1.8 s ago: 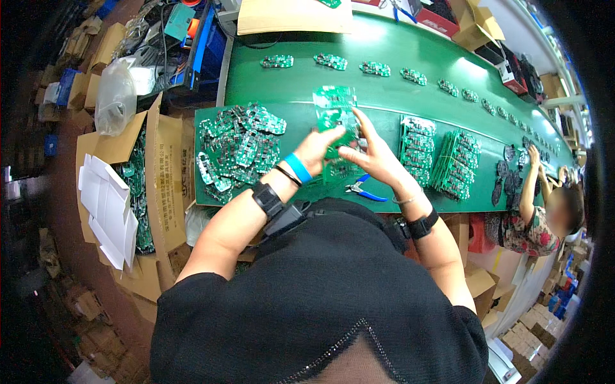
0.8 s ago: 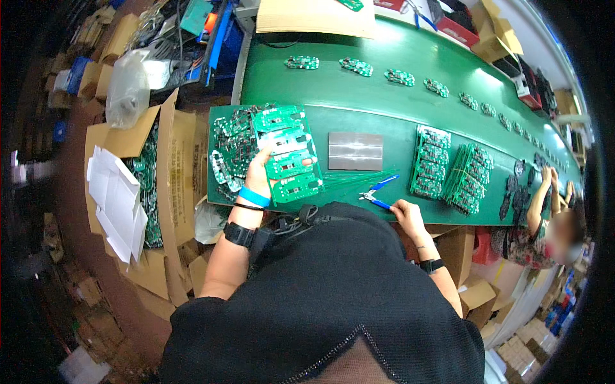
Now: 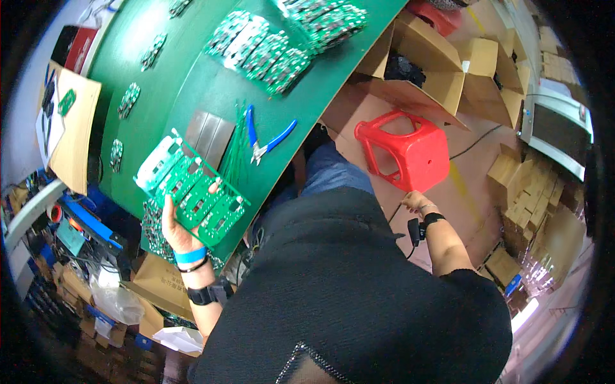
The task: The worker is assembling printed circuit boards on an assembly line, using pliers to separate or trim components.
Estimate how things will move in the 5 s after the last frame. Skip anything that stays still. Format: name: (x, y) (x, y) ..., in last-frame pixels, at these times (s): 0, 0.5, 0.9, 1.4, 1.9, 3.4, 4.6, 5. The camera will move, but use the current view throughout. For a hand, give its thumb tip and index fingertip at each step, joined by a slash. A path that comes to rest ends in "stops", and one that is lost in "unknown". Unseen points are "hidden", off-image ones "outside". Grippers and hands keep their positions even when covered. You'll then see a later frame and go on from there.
green circuit board panel: (192, 189) (249, 194) (244, 195) (226, 207) (203, 221) (198, 205) (189, 209) (171, 212)
red plastic stool: (406, 151) (406, 151) (403, 147) (379, 153) (358, 160) hidden hidden hidden
left hand: (164, 196)/(186, 174) (227, 201)/(236, 184) (229, 209)/(226, 192) (213, 222)/(210, 204) (192, 238)/(191, 218) (192, 226)/(200, 195) (185, 237)/(184, 198) (164, 233)/(163, 195)
right hand: (401, 201)/(402, 203) (399, 164)/(399, 163) (394, 147)/(396, 143) (366, 163)/(366, 159) (316, 172)/(314, 169) (408, 110)/(404, 119) (349, 116)/(355, 124) (376, 134)/(381, 141)

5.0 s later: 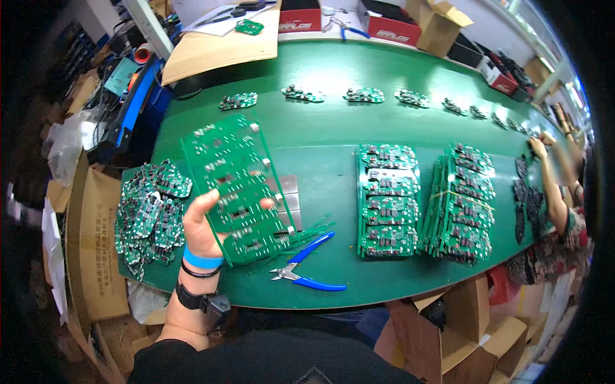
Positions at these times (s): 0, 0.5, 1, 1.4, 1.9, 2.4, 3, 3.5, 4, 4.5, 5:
green circuit board panel: (238, 189) (201, 173) (219, 169) (220, 173) (245, 185) (225, 180) (228, 243) (226, 255) (230, 264) stops
blue-handled cutting pliers: (300, 269) (300, 269) (300, 269) (304, 273) (355, 258) (325, 277) (352, 201) (260, 235) stops
left hand: (212, 190)/(249, 170) (168, 172)/(198, 150) (183, 150)/(218, 135) (182, 151)/(219, 140) (197, 141)/(228, 131) (180, 160)/(217, 144) (187, 227)/(223, 213) (196, 243)/(219, 223) (198, 251)/(221, 228) (199, 252)/(221, 230) (202, 254)/(222, 233)
right hand: (384, 313)/(382, 320) (376, 358)/(375, 364) (326, 291)/(317, 257) (322, 288)/(314, 253) (350, 266)/(358, 237) (322, 287)/(326, 257) (352, 203)/(348, 185) (276, 245)/(258, 212) (281, 246)/(264, 213) stops

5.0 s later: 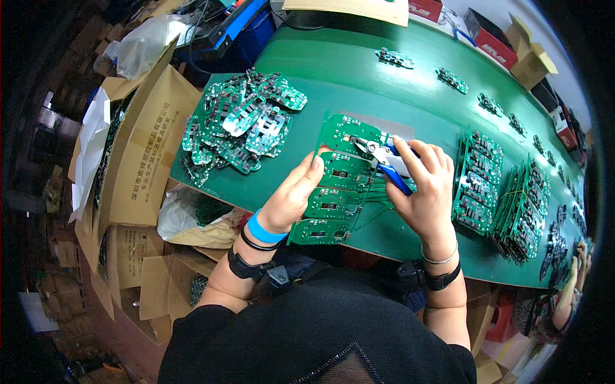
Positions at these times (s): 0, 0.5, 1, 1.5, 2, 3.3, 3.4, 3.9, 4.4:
green circuit board panel: (338, 180) (339, 179) (316, 174) (315, 174) (326, 175) (329, 171) (329, 171) (315, 173) (330, 175)
blue-handled cutting pliers: (385, 160) (389, 159) (397, 154) (378, 167) (374, 172) (372, 173) (372, 173) (379, 170) (370, 176)
left hand: (317, 158)/(338, 148) (317, 155)/(341, 147) (278, 141)/(325, 136) (279, 145)/(326, 136) (293, 143)/(325, 138) (299, 139)/(328, 137) (302, 139)/(332, 138) (276, 144)/(315, 140) (292, 143)/(328, 137)
right hand: (394, 180)/(398, 138) (396, 179)/(399, 139) (403, 173)/(408, 142) (388, 184)/(388, 150) (385, 189)/(384, 149) (383, 191)/(379, 151) (383, 191)/(380, 153) (387, 188)/(388, 150) (380, 194)/(378, 152)

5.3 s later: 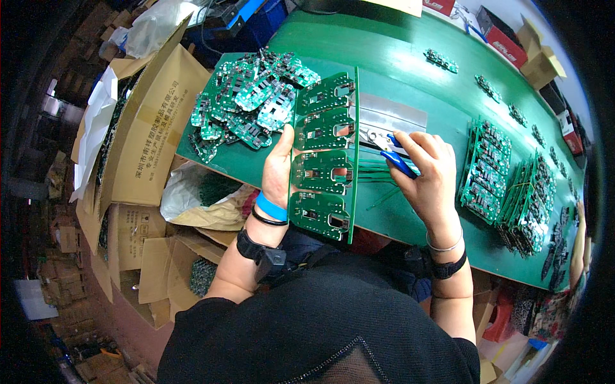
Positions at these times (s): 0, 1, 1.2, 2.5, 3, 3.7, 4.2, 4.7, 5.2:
green circuit board panel: (325, 154) (338, 139) (339, 138) (338, 138) (329, 137) (333, 147) (336, 127) stops
blue-handled cutting pliers: (391, 150) (372, 174) (372, 173) (375, 176) (399, 166) (413, 156) (368, 196) stops
left hand: (286, 124)/(334, 117) (308, 110)/(332, 104) (309, 110)/(333, 106) (307, 107)/(331, 102) (295, 108)/(332, 106) (293, 114)/(337, 111) (298, 95)/(331, 93) (303, 94)/(332, 91) (303, 96)/(330, 92)
right hand: (396, 167)/(398, 132) (388, 193)/(384, 152) (388, 191)/(384, 152) (388, 192)/(384, 151) (404, 183)/(410, 147) (411, 177)/(424, 142) (386, 217)/(380, 172) stops

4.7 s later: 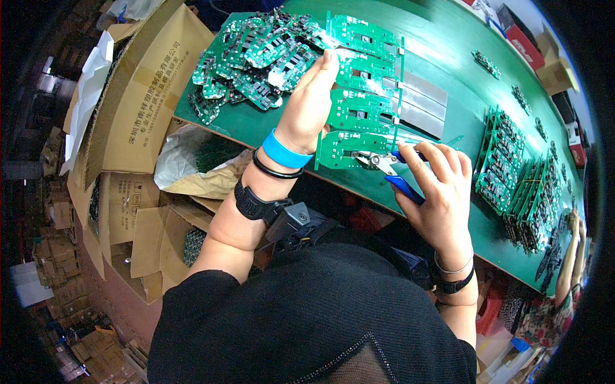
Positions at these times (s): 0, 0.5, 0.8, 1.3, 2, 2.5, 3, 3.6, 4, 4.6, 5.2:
green circuit board panel: (362, 92) (361, 93) (358, 92) (357, 94) (348, 133) (360, 144) (361, 41) (418, 74) (416, 70) (410, 52) (409, 79)
blue-handled cutting pliers: (392, 169) (391, 170) (392, 168) (393, 163) (413, 143) (422, 179) stops
left hand: (328, 53)/(359, 54) (329, 56)/(356, 55) (326, 55)/(354, 57) (317, 54)/(352, 58) (316, 93)/(366, 96) (330, 93)/(380, 107) (355, 40)/(372, 14) (413, 74)/(425, 62) (422, 57)/(418, 45) (410, 26)/(407, 23) (413, 50)/(410, 49)
right hand: (403, 192)/(405, 146) (404, 193)/(404, 146) (403, 192)/(404, 145) (403, 187)/(405, 145) (415, 166)/(429, 128) (421, 195)/(433, 159) (418, 144)/(420, 143) (456, 93)/(461, 65) (442, 79)/(443, 55) (460, 100)/(461, 102) (455, 133)/(452, 126)

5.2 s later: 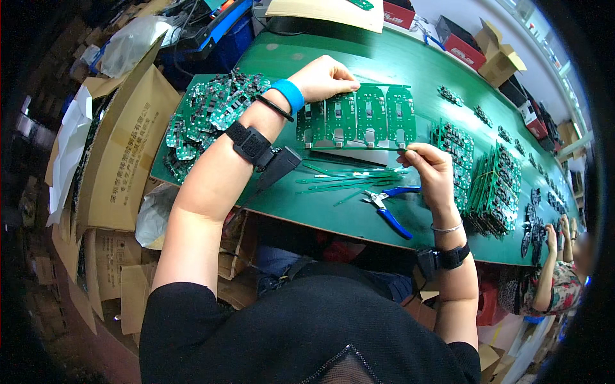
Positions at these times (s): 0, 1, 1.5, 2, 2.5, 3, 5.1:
green circuit board panel: (357, 117) (354, 114) (359, 114) (353, 105) (342, 108) (332, 102) (362, 79)
green circuit board section: hidden hidden hidden (383, 107) (374, 118) (391, 98) (428, 88)
left hand: (358, 90)/(356, 88) (352, 97)/(350, 98) (352, 121)/(349, 108) (356, 85)/(344, 86) (354, 101)/(344, 95) (352, 83)/(341, 89) (367, 58)/(354, 57)
right hand: (405, 155)/(401, 150) (380, 125)/(380, 115) (385, 120)/(384, 109) (378, 90)/(383, 84) (375, 113)/(385, 108) (388, 78)/(390, 83) (425, 80)/(418, 77)

